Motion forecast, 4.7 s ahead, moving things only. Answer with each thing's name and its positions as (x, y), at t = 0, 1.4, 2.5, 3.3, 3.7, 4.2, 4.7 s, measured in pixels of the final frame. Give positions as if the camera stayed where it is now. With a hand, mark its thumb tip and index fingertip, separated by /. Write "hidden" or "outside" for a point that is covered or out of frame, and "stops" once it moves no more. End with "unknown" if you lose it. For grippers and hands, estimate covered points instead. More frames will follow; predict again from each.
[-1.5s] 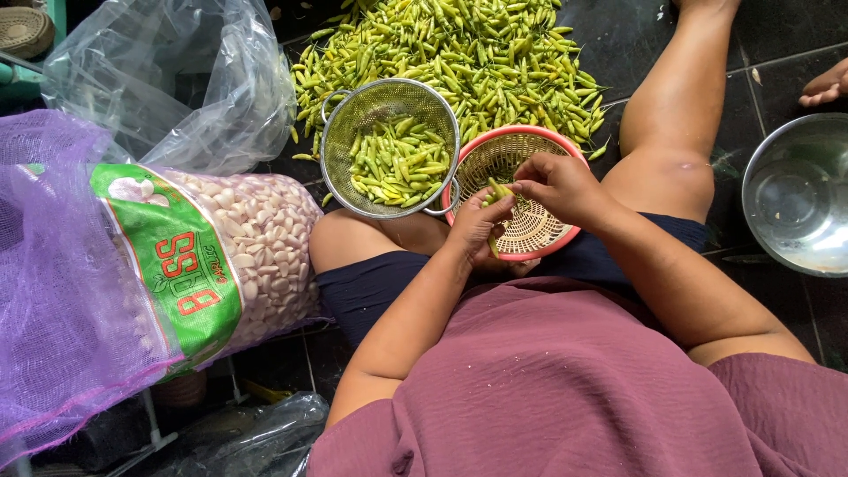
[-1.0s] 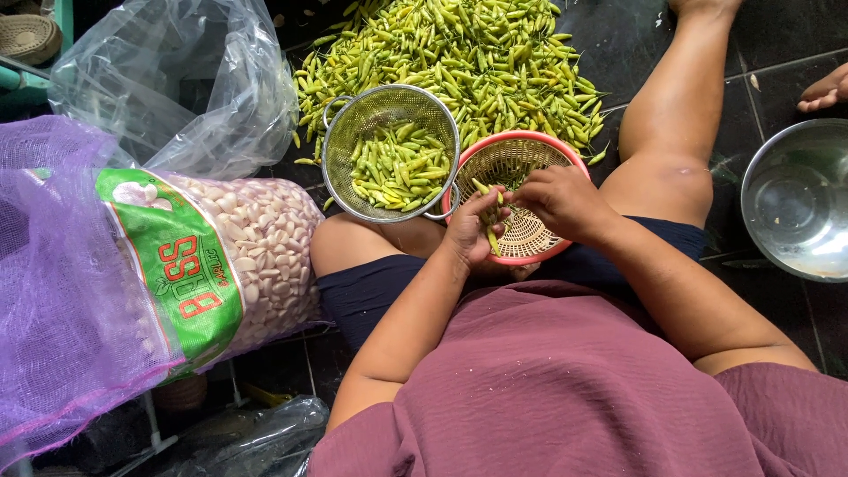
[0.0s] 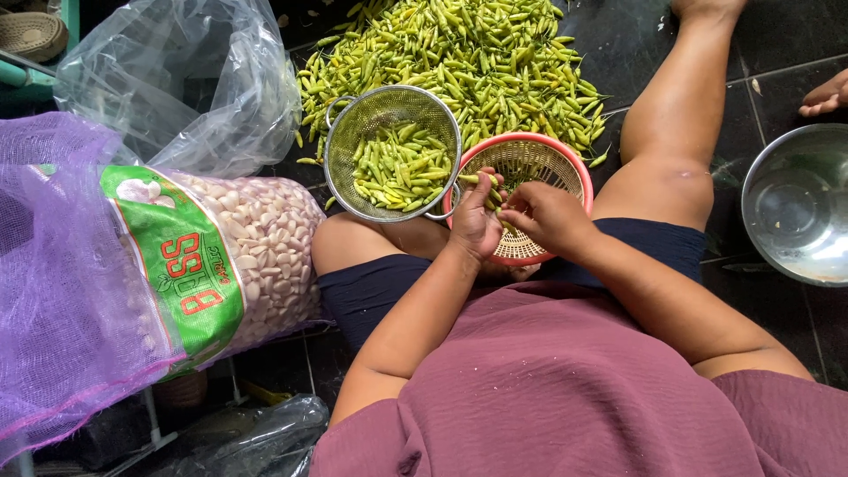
handful of green chilies: hidden hidden (484, 90) (489, 215) stops
left hand: (479, 173)/(487, 171) (415, 178)/(398, 160) (481, 190)/(483, 174) (464, 183)/(498, 179) (479, 187)/(500, 181) (481, 189)/(493, 190) (480, 189)/(492, 185)
right hand: (507, 217)/(512, 207) (491, 151)/(492, 145) (476, 94)/(477, 84) (502, 203)/(503, 194) (500, 207)/(508, 209) (508, 191)/(499, 195) (496, 214)/(510, 214)

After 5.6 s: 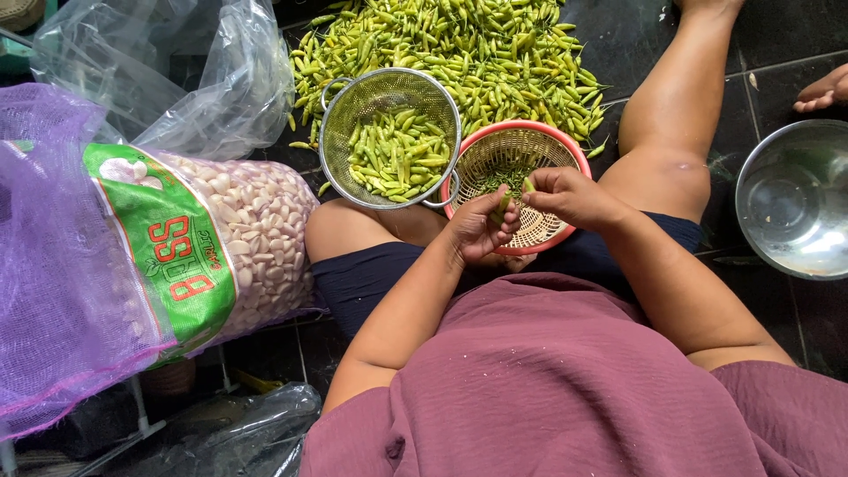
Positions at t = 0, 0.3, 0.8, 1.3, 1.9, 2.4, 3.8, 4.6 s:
handful of green chilies: hidden hidden hidden hidden hidden (484, 72) (466, 220) (469, 205)
left hand: (504, 184)/(511, 204) (502, 191)/(501, 184) (515, 196)/(511, 198) (451, 174)/(440, 152) (462, 207)/(461, 191) (461, 194)/(465, 182) (457, 173)/(473, 182) (489, 192)/(480, 186)
right hand: (522, 201)/(525, 204) (528, 203)/(520, 179) (532, 213)/(533, 214) (527, 203)/(527, 204) (454, 59)/(461, 29) (472, 82)/(474, 68) (509, 178)/(508, 172) (498, 206)/(486, 195)

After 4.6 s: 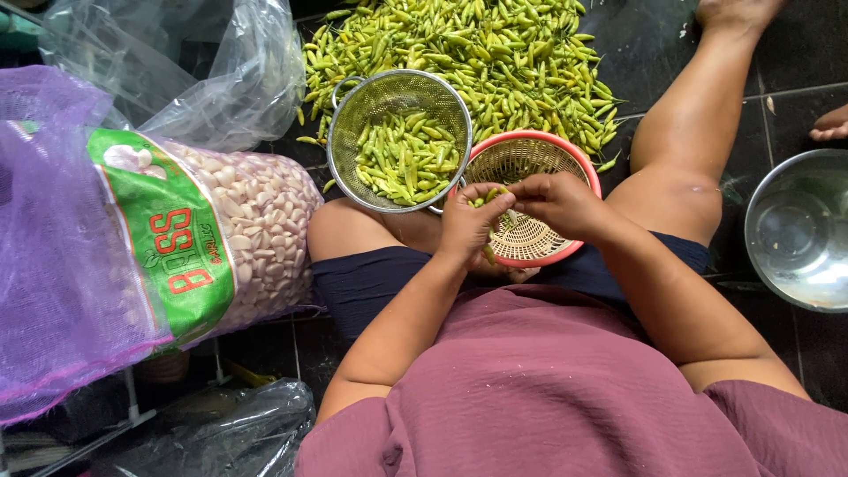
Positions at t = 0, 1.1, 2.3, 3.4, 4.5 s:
handful of green chilies: (488, 208) (468, 214) (505, 218) (486, 228) (452, 176)
left hand: (509, 197)/(499, 190) (469, 177)/(487, 171) (521, 223)/(519, 212) (490, 168)/(500, 158) (427, 142)/(446, 147)
right hand: (517, 211)/(506, 199) (499, 187)/(486, 175) (525, 208)/(524, 205) (491, 206)/(493, 196) (494, 225)/(491, 208)

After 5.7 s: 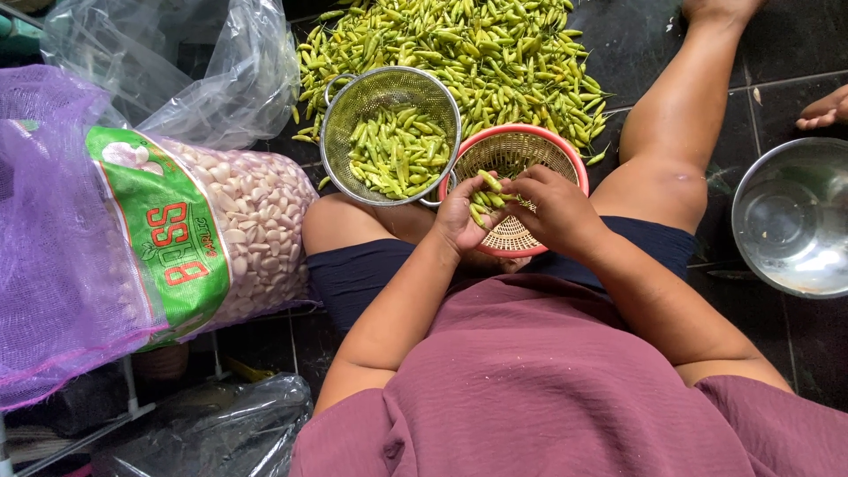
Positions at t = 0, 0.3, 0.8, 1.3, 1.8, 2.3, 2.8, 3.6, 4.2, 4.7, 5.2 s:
handful of green chilies: (486, 199) (489, 201) (494, 195) (483, 196) (482, 195) (505, 195) (495, 205) (493, 192) (479, 186) (483, 189) (489, 197)
left hand: (479, 178)/(492, 172) (481, 179)/(493, 176) (499, 179)/(498, 182) (482, 169)/(486, 175) (480, 169)/(487, 172) (519, 205)/(520, 190) (517, 218)/(516, 204) (513, 197)/(509, 184) (474, 161)/(479, 155) (476, 173)/(475, 157) (495, 177)/(498, 179)
right hand: (507, 211)/(508, 194) (520, 196)/(519, 187) (514, 179)/(513, 167) (510, 197)/(510, 199) (504, 198)/(498, 201) (529, 177)/(532, 186) (495, 199)/(500, 196) (524, 182)/(525, 175) (488, 204)/(491, 198) (516, 195)/(515, 186) (517, 192)/(517, 188)

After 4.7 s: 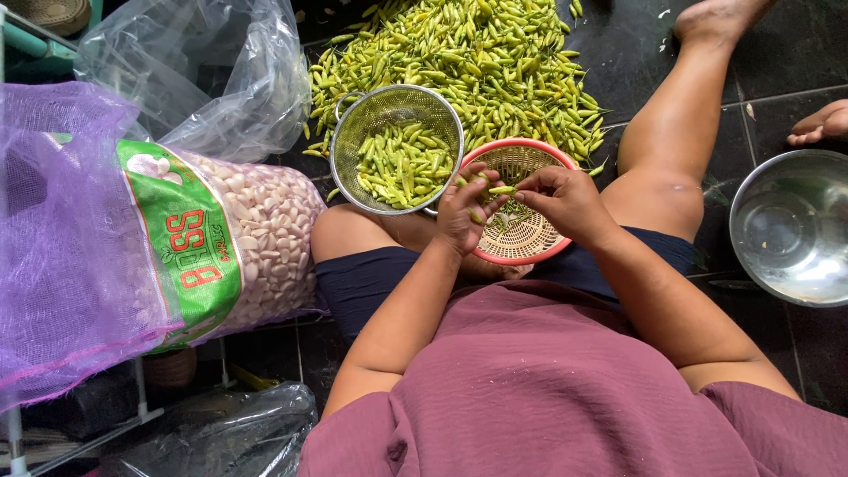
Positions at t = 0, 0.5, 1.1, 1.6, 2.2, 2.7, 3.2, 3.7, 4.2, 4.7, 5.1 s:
handful of green chilies: hidden hidden hidden hidden hidden hidden hidden hidden hidden (502, 86) (529, 95)
left hand: (480, 179)/(478, 165) (498, 184)/(501, 186) (499, 192)/(499, 181) (473, 166)/(475, 158) (505, 191)/(504, 175) (424, 132)/(391, 109) (469, 180)/(480, 154) (548, 268)/(556, 250) (539, 266)/(553, 253) (531, 233)/(540, 217) (519, 205)/(527, 193)
right hand: (518, 201)/(517, 192) (519, 198)/(520, 194) (522, 181)/(520, 180) (490, 220)/(493, 215) (521, 191)/(519, 188) (523, 173)/(518, 173) (527, 181)/(523, 175) (481, 103)/(492, 80) (444, 109)/(444, 77) (493, 89)/(491, 74) (521, 81)/(520, 68)

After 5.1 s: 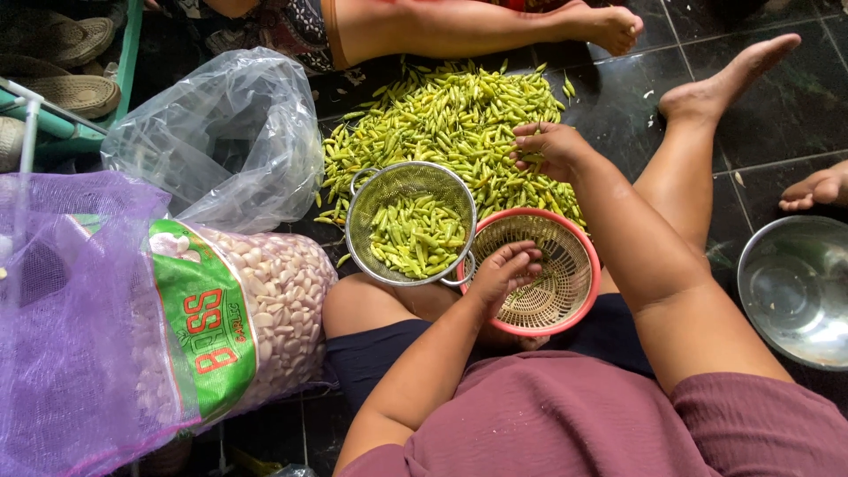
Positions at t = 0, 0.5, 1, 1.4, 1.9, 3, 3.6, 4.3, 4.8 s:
handful of green chilies: (527, 154) (505, 253) (521, 265) (527, 273) (527, 268) (524, 263) (517, 266) stops
left hand: (526, 255)/(531, 243) (492, 239)/(511, 239) (512, 245)/(526, 238) (523, 250)/(536, 254) (525, 250)/(534, 241) (528, 255)/(529, 250) (518, 246)/(524, 250) (513, 245)/(520, 244) (507, 245)/(518, 241)
right hand: (519, 142)/(517, 131) (514, 279)/(503, 265) (536, 240)/(535, 233) (532, 256)/(530, 250) (542, 256)/(543, 251) (546, 253)/(547, 253) (548, 243)/(551, 237) (538, 240)/(537, 251) (521, 263)/(527, 257)

